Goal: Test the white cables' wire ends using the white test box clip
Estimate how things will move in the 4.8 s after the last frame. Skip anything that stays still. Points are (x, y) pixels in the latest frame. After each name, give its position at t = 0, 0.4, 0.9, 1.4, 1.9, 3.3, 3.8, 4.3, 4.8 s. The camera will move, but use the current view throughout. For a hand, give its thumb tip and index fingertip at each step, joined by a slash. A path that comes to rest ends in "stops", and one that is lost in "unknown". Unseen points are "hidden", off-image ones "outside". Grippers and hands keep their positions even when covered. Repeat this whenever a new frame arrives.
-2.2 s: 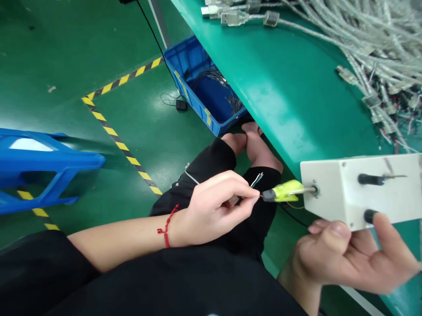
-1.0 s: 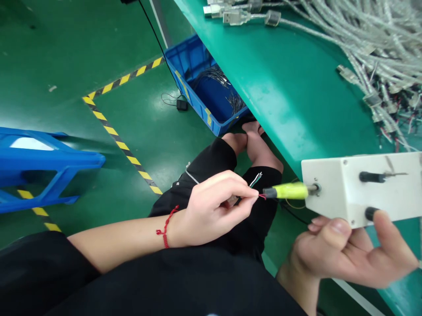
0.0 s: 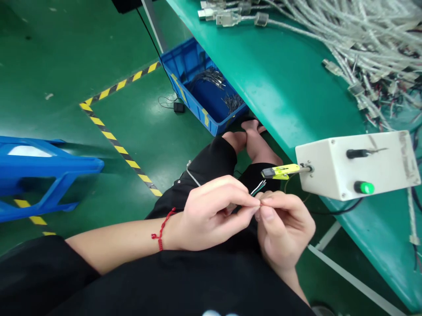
white cable with stripped colored wire ends: (254, 193) (255, 196) (257, 202) (261, 204) (257, 200) (254, 193) (256, 190) (259, 194) (258, 194)
left hand: (257, 208)/(263, 208) (257, 209)/(262, 209) (259, 216)/(265, 217) (261, 218)/(269, 220) (258, 214)/(266, 215) (255, 206)/(261, 207) (257, 205)/(262, 200) (273, 206)/(258, 200) (269, 203)/(256, 202)
right hand: (261, 208)/(266, 206) (265, 206)/(270, 221) (265, 215)/(267, 215) (270, 215)/(275, 217) (266, 210)/(272, 212) (267, 201)/(271, 203) (262, 197)/(264, 200) stops

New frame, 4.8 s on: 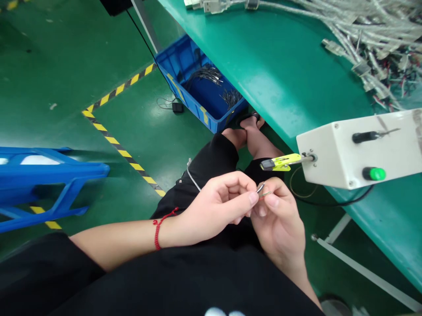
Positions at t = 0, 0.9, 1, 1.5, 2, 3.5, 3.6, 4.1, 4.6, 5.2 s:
left hand: (270, 200)/(256, 200) (267, 207)/(256, 196) (268, 208)/(256, 195) (271, 213)/(258, 201) (269, 207)/(255, 198) (265, 208)/(251, 197) (265, 206)/(251, 196) (267, 199)/(254, 196) (267, 199)/(250, 204) (256, 190)/(244, 201)
right hand: (265, 195)/(265, 197) (263, 191)/(265, 192) (263, 193)/(266, 195) (266, 196)/(271, 205) (263, 197)/(266, 198) (284, 187)/(282, 188) (279, 191)/(273, 185) (265, 191)/(264, 195) (263, 189)/(260, 192) (261, 189)/(256, 191)

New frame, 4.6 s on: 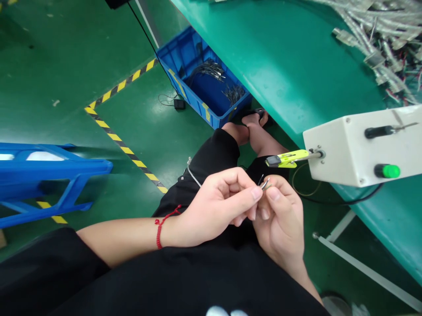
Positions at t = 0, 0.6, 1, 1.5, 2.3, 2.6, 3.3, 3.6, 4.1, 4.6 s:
left hand: (272, 197)/(254, 201) (261, 187)/(249, 199) (258, 186)/(248, 196) (258, 186)/(249, 194) (266, 191)/(251, 196) (267, 201)/(255, 194) (260, 193)/(252, 181) (261, 203)/(252, 186) (257, 196)/(250, 188) (262, 193)/(260, 199)
right hand: (268, 186)/(265, 190) (266, 186)/(261, 188) (265, 185)/(263, 187) (266, 185)/(264, 187) (265, 182)/(261, 185) (270, 184)/(268, 191) (263, 189)/(264, 190) (263, 188)/(266, 195) (265, 186)/(270, 191) (255, 192)/(262, 189)

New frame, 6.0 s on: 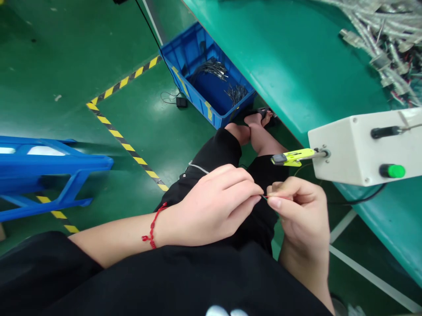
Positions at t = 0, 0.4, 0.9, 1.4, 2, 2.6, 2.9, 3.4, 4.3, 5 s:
white cable with stripped colored wire ends: (263, 196) (254, 191) (255, 190) (259, 191) (255, 190) (255, 188) (255, 190) (258, 190) (260, 198) (261, 194)
left hand: (257, 199)/(265, 198) (254, 194)/(252, 199) (259, 197)/(254, 195) (260, 195)/(262, 196) (258, 193)/(258, 194) (255, 191)/(256, 196) (257, 195)/(255, 198) (257, 192)/(258, 198) (260, 198)/(258, 206) (261, 198)/(251, 204)
right hand: (266, 198)/(276, 204) (261, 199)/(264, 194) (257, 197)/(270, 199) (271, 190)/(276, 190) (269, 191)/(274, 190) (268, 191)/(273, 187) (266, 193)/(271, 187) (267, 195)/(274, 189) (273, 202)/(278, 196) (274, 200)/(280, 195)

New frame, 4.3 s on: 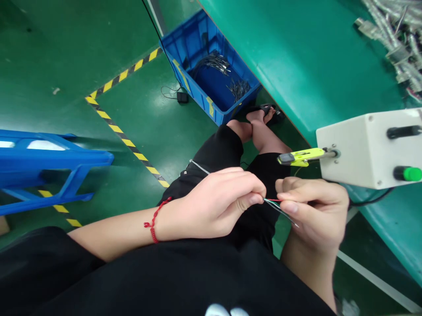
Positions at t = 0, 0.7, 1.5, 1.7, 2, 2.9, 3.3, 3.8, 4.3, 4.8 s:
white cable with stripped colored wire ends: (264, 199) (266, 196) (269, 199) (269, 200) (260, 188) (263, 190) (263, 191) (261, 194) stops
left hand: (265, 200)/(262, 208) (266, 200)/(255, 206) (270, 205)/(255, 210) (271, 210)/(258, 213) (267, 195)/(251, 201) (282, 209)/(254, 197) (279, 210)/(253, 200) (275, 206)/(251, 200) (276, 208)/(253, 201) (269, 199)/(252, 198)
right hand: (279, 204)/(285, 199) (280, 202)/(287, 198) (282, 202)/(285, 196) (284, 201)/(288, 197) (310, 189)/(304, 176) (267, 183)/(273, 194) (269, 184)/(274, 196) (272, 188)/(269, 188) (273, 186)/(275, 195) (274, 188)/(268, 185)

